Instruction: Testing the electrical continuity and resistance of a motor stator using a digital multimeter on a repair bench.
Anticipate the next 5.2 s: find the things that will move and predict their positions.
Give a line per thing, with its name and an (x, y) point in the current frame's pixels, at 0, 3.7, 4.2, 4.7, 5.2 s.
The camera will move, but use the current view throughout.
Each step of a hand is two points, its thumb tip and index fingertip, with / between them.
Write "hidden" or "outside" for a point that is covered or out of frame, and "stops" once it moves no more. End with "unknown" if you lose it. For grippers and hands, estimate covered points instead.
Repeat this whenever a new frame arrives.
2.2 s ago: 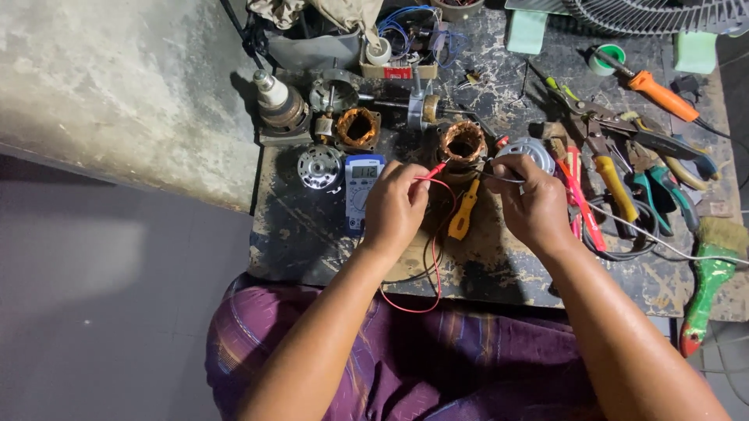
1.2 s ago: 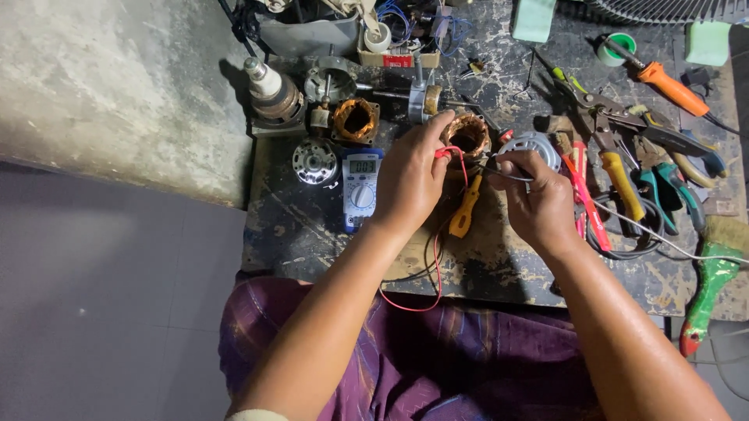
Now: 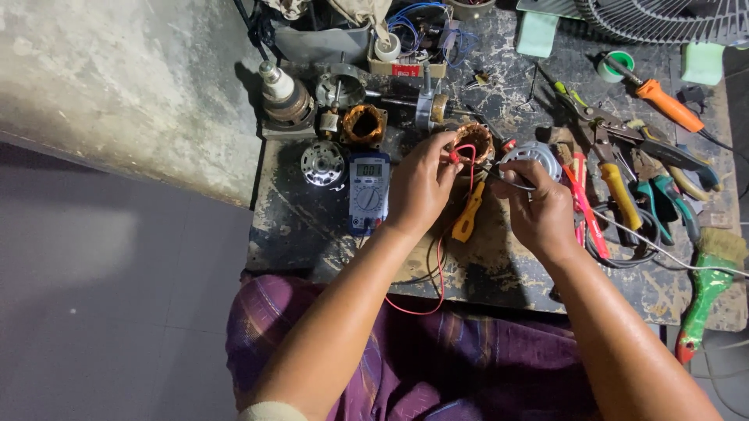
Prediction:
black multimeter probe: (497, 174) (487, 151) (484, 152) (497, 162) (514, 159)
right hand: (509, 174)/(502, 168) (487, 162)/(495, 145) (488, 164)/(495, 149) (501, 173)/(509, 154) (513, 159)/(508, 155)

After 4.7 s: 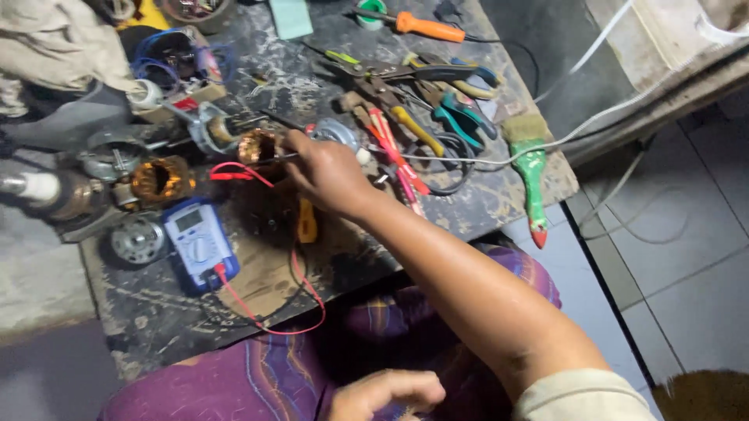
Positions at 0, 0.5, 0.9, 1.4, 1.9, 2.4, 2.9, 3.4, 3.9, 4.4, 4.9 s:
red multimeter probe: (225, 177) (225, 177) (232, 177) (225, 179) (184, 221) (253, 288) (72, 283) (213, 296) (274, 347) (306, 339) (297, 336)
black multimeter probe: (281, 158) (300, 146) (309, 151) (301, 170) (320, 290) (305, 294) (332, 255) (311, 236) (345, 224) (333, 254) (361, 181)
yellow-handled screwdriver: (307, 220) (307, 220) (307, 220) (307, 220) (307, 220) (307, 220) (307, 220) (290, 210) (298, 189) (231, 217) (231, 217)
left hand: (422, 416)/(431, 395) (237, 207)/(232, 207) (250, 194)/(223, 167) (239, 187)/(237, 170) (210, 217)/(212, 209) (266, 290)/(270, 287) (99, 273)/(120, 248) (238, 267)/(249, 280) (294, 304)/(300, 306) (311, 346)/(304, 354) (286, 345)/(283, 345)
right hand: (294, 166)/(287, 146) (298, 147)/(294, 145) (297, 156)/(291, 150) (282, 164)/(280, 161) (295, 287)/(293, 285) (288, 303)/(280, 302) (322, 268)/(326, 264) (322, 249)/(306, 228) (352, 230)/(337, 201) (329, 251)/(310, 239) (326, 162)/(345, 135)

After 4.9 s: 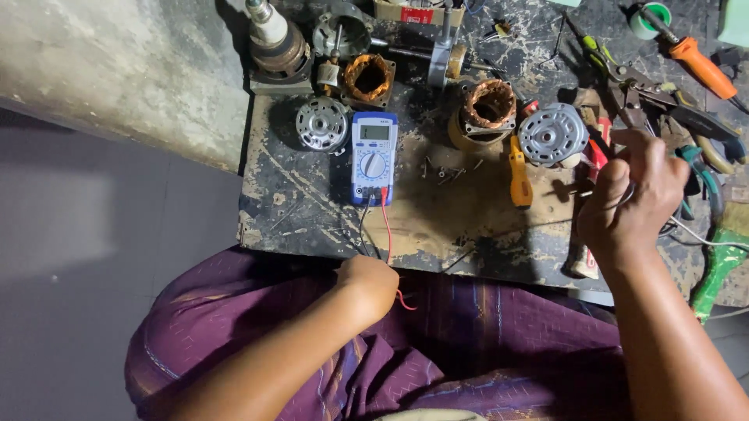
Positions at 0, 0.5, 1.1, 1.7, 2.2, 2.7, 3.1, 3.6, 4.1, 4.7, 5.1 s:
red multimeter probe: (397, 292) (410, 221) (462, 163) (458, 151) (460, 152) (458, 152) (457, 151) (461, 167) (454, 185) (460, 153) (461, 153)
black multimeter probe: (620, 199) (547, 196) (525, 164) (524, 169) (521, 171) (517, 172) (516, 173) (517, 183) (512, 193) (517, 168) (512, 174)
left hand: (374, 291)/(369, 289) (426, 213)/(427, 204) (447, 198)/(474, 187) (445, 184)/(471, 170) (445, 184)/(473, 172) (444, 183)/(471, 174) (444, 183)/(468, 173) (456, 186)/(476, 173) (461, 190)/(469, 177) stops
right hand: (614, 163)/(615, 140) (520, 171)/(514, 165) (507, 156)/(505, 145) (510, 160)/(504, 144) (503, 164)/(499, 144) (502, 165)/(493, 147) (501, 167)/(494, 148) (501, 174)/(496, 161) (492, 181)/(491, 169) (501, 161)/(497, 146) (496, 165)/(491, 149)

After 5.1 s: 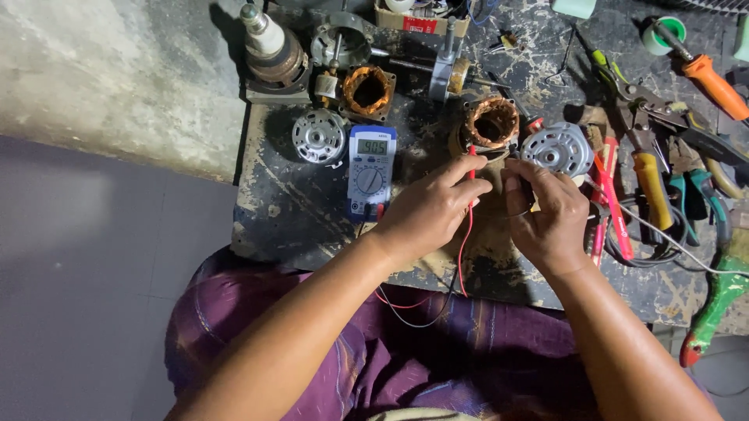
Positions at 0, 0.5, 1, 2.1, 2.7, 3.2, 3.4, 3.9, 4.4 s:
red multimeter probe: (473, 163) (473, 164) (451, 182) (457, 265) (472, 276) (525, 182) (501, 149) (473, 96) (457, 102)
black multimeter probe: (527, 189) (529, 192) (479, 208) (501, 214) (530, 205) (576, 187) (615, 161) (582, 145) (575, 148)
left hand: (471, 200)/(485, 190) (471, 199)/(484, 191) (458, 183)/(470, 167) (470, 254)/(467, 245) (493, 270)/(484, 262) (533, 217)/(546, 197) (514, 158)/(526, 143) (469, 96)/(482, 76) (459, 99)/(468, 78)
right hand: (509, 178)/(506, 161) (512, 178)/(508, 163) (477, 225)/(472, 218) (487, 223)/(490, 205) (533, 203)/(524, 177) (559, 180)/(558, 165) (594, 152)/(594, 146) (569, 139)/(564, 134) (552, 140)/(547, 143)

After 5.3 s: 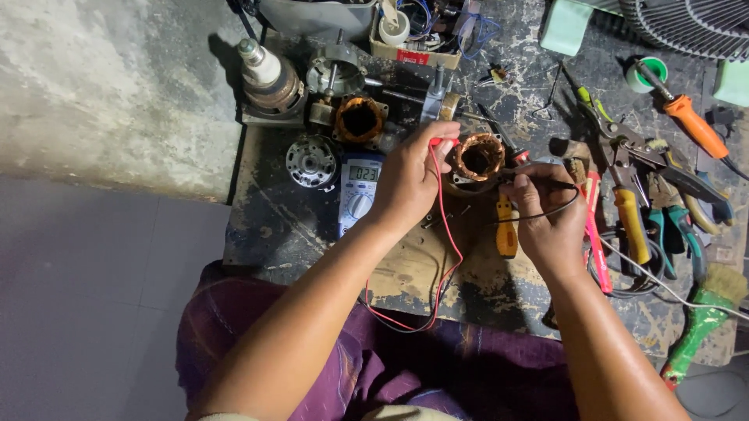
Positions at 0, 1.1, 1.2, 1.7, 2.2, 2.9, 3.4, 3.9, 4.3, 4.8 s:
red multimeter probe: (444, 141) (447, 151) (446, 152) (444, 153) (449, 175) (468, 171) (466, 172) (462, 169) (456, 171) (467, 179)
black multimeter probe: (541, 179) (547, 156) (551, 157) (553, 159) (546, 163) (547, 160) (546, 161) (545, 180) (538, 191) (549, 149)
left hand: (444, 145)/(459, 123) (446, 158)/(454, 143) (446, 158)/(454, 141) (453, 158)/(454, 141) (455, 180)/(458, 167) (470, 176)/(478, 163) (468, 179)/(475, 165) (471, 178)/(480, 171) (465, 176)/(480, 166) (478, 179)/(488, 171)
right hand: (522, 178)/(520, 177) (526, 164)/(528, 164) (527, 164)/(529, 166) (530, 167)/(531, 167) (525, 170)/(521, 170) (524, 165)/(525, 165) (524, 168)/(525, 168) (520, 178)/(525, 176) (515, 186)/(522, 179) (531, 147)/(528, 144)

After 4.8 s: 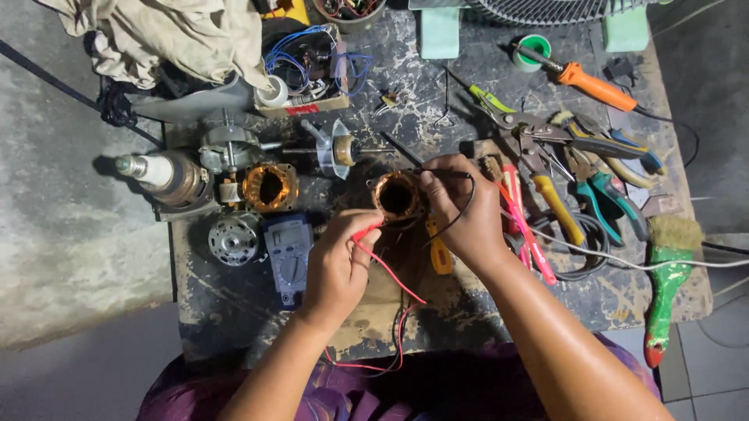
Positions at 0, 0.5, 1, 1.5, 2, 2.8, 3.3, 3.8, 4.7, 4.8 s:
red multimeter probe: (365, 232) (358, 240) (362, 244) (371, 246) stops
left hand: (376, 229)/(384, 217) (369, 235)/(375, 224) (365, 241)/(367, 225) (372, 242)/(373, 228) stops

